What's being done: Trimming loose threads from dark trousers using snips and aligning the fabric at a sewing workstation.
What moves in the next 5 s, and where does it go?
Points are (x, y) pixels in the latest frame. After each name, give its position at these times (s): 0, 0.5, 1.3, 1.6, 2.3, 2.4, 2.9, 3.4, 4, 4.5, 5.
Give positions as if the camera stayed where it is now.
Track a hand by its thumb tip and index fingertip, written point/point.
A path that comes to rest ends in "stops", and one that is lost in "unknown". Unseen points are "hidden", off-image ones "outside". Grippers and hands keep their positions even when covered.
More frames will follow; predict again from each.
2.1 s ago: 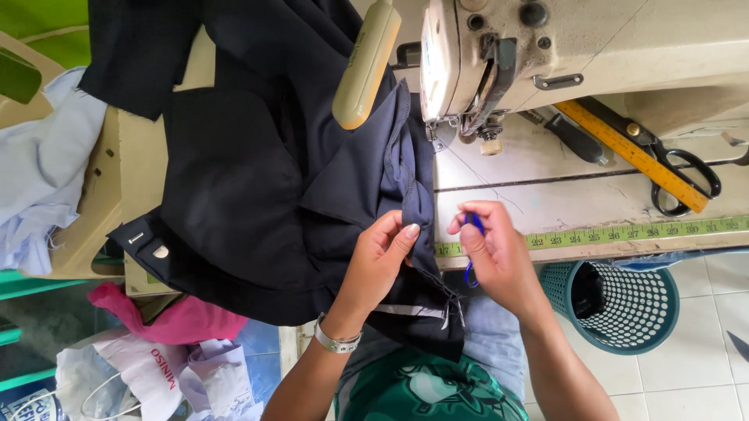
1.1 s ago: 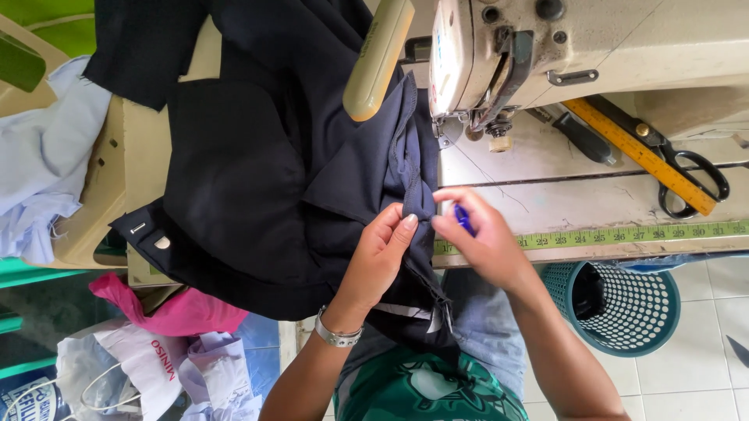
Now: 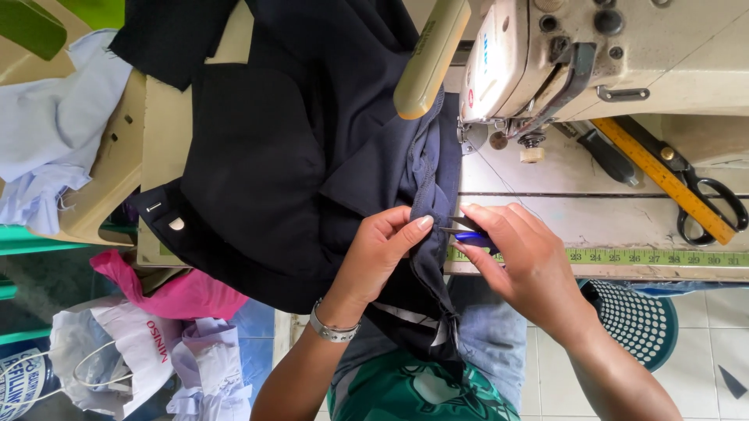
dark navy trousers: (317, 152) (315, 154) (314, 154) (314, 154) (313, 154) (313, 154) (313, 154) (316, 155) (320, 155) (321, 158) (330, 161)
blue thread snips: (473, 236) (469, 235) (468, 237) (471, 237) (475, 242) (472, 242) (504, 249) (523, 250) (500, 271) (510, 282) (543, 291)
left hand: (421, 223)/(422, 235) (422, 223)/(423, 235) (423, 226)/(424, 235) (423, 223)/(424, 234) (424, 223)/(426, 234) (424, 224)/(426, 233) (437, 225)/(437, 230) (444, 226)/(442, 228) (445, 223)/(444, 223) (441, 221)/(441, 222) (470, 237)/(492, 222)
right hand: (464, 244)/(466, 207) (466, 242)/(466, 213) (469, 243)/(464, 217) (469, 244)/(464, 217) (473, 245)/(463, 219) (472, 245)/(463, 220) (466, 243)/(470, 235) (495, 230)/(492, 241) (473, 250)/(471, 253) (490, 261)/(487, 268) (522, 268)/(522, 255)

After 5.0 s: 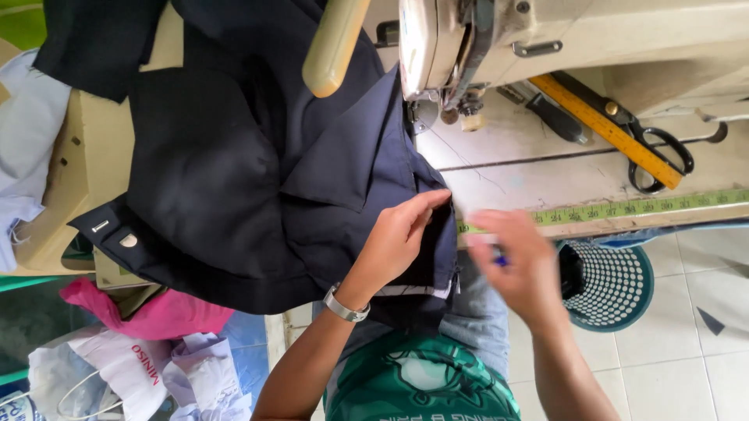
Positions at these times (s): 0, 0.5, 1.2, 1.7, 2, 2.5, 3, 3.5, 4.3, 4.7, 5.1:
dark navy trousers: (273, 153) (271, 153) (268, 154) (269, 154) (266, 156) (267, 156) (269, 156) (269, 155) (272, 114) (334, 146) (327, 161)
blue thread snips: (499, 255) (460, 231) (462, 214) (454, 233) (453, 226) (454, 203) (458, 194) (457, 191) (470, 248) (531, 278) (590, 247)
left hand: (424, 212)/(444, 194) (412, 241)/(434, 237) (409, 249)/(431, 236) (410, 248)/(432, 234) (412, 251)/(433, 234) (415, 253)/(432, 237) (412, 252)/(430, 238) (413, 255)/(431, 241) (415, 179)/(416, 175) (347, 157)/(344, 160) (493, 211)/(478, 222)
right hand: (477, 235)/(476, 223) (437, 223)/(443, 208) (444, 219)/(450, 203) (447, 229)/(445, 221) (435, 215)/(434, 210) (436, 211)/(440, 193) (442, 200)/(443, 192) (444, 197)/(443, 188) (452, 242)/(456, 233) (515, 251)/(498, 243) (565, 233)/(581, 223)

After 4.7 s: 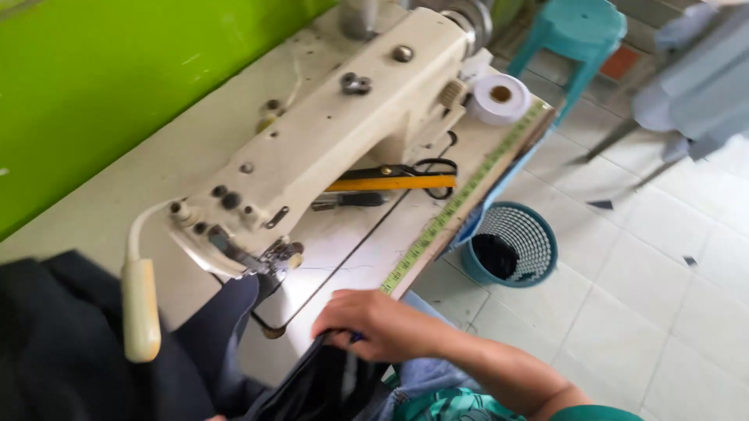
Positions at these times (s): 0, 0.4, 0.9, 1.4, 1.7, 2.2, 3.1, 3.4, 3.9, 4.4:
dark navy trousers: (181, 368) (193, 376) (192, 345) (194, 327) (193, 323) (192, 324) (197, 327) (196, 329) (196, 337) (197, 329)
blue thread snips: (355, 337) (410, 262) (368, 287) (361, 278) (384, 256) (398, 253) (386, 264) (368, 276) (372, 288) (373, 312)
left hand: (217, 350)/(217, 354) (333, 298)/(333, 312) (337, 274)/(340, 291) (331, 269)/(336, 289) (333, 262)/(329, 287) (338, 279)/(339, 284) (338, 281)/(341, 280) (338, 279)/(338, 280) (335, 278)/(334, 284) (331, 275)/(322, 288)
right hand: (334, 330)/(316, 337) (390, 267)/(394, 252) (359, 301)/(355, 270) (349, 289)/(348, 267) (367, 263)/(367, 246) (370, 249)/(373, 249) (375, 270)/(373, 244) (358, 288)/(349, 259) (360, 288)/(352, 269) (359, 290)/(345, 307)

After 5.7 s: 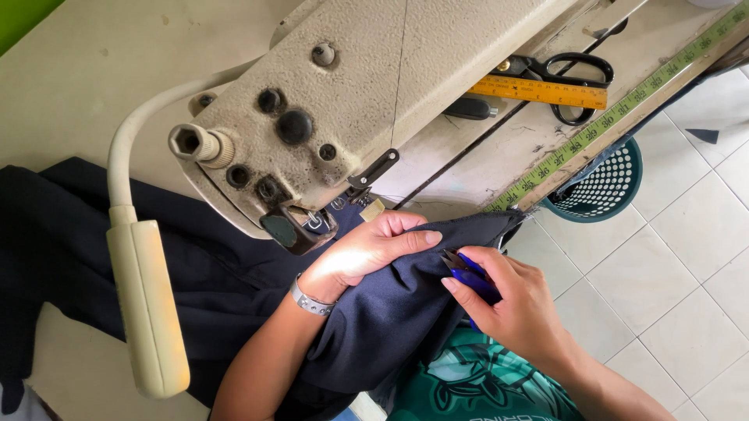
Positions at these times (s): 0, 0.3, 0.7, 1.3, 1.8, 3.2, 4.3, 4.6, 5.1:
blue thread snips: (472, 278) (466, 277) (509, 261) (488, 309) (487, 307) (491, 286) (494, 299) (491, 297) (475, 290)
left hand: (439, 237)/(414, 252) (438, 233)/(413, 252) (438, 235)/(413, 255) (440, 235)/(408, 253) (441, 237)/(412, 255) (439, 241)/(442, 254) (442, 241)/(448, 250) (446, 242)/(446, 248) (450, 251)/(452, 255)
right hand: (451, 282)/(461, 255) (443, 275)/(460, 252) (486, 262)/(487, 245) (472, 277)/(448, 286) (470, 273)/(446, 283) (476, 284)/(471, 266) (476, 269)/(452, 275) (471, 271)/(450, 272) (460, 292)/(455, 269)

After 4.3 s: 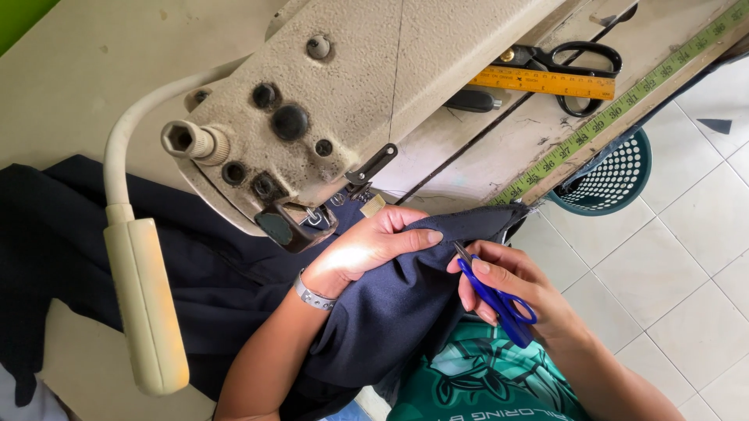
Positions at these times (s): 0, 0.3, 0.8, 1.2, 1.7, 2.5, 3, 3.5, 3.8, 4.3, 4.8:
blue thread snips: (494, 295) (491, 293) (475, 286) (522, 267) (496, 259) (487, 263) (487, 249) (497, 266) (496, 251) (502, 259) (546, 236)
right hand: (476, 265)/(452, 271) (471, 267)/(451, 267) (460, 287)/(455, 265) (501, 276)/(490, 246) (463, 247)/(465, 232) (464, 276)/(471, 239) (464, 252)/(471, 226) (476, 269)/(483, 241) (476, 257)/(485, 229) (475, 235)/(480, 241) (509, 227)/(510, 216)

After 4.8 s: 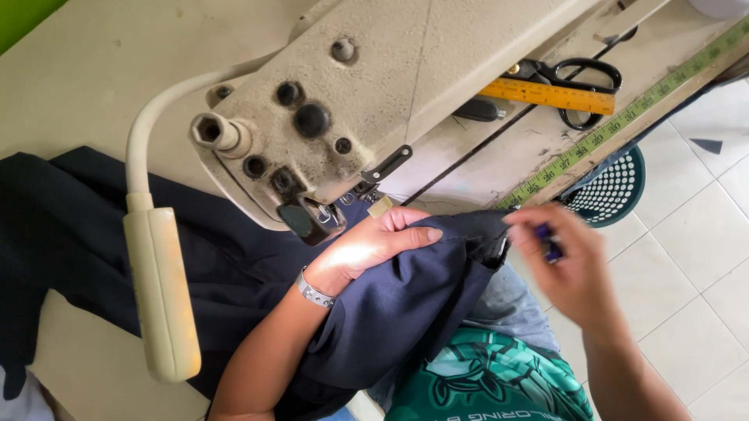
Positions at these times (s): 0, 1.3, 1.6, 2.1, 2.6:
blue thread snips: (547, 242) (493, 257) (487, 255) (499, 257) (477, 256)
right hand: (511, 232)/(512, 221) (469, 260)/(472, 229) (468, 254)/(472, 229) (477, 262)/(479, 225) (459, 258)/(459, 231)

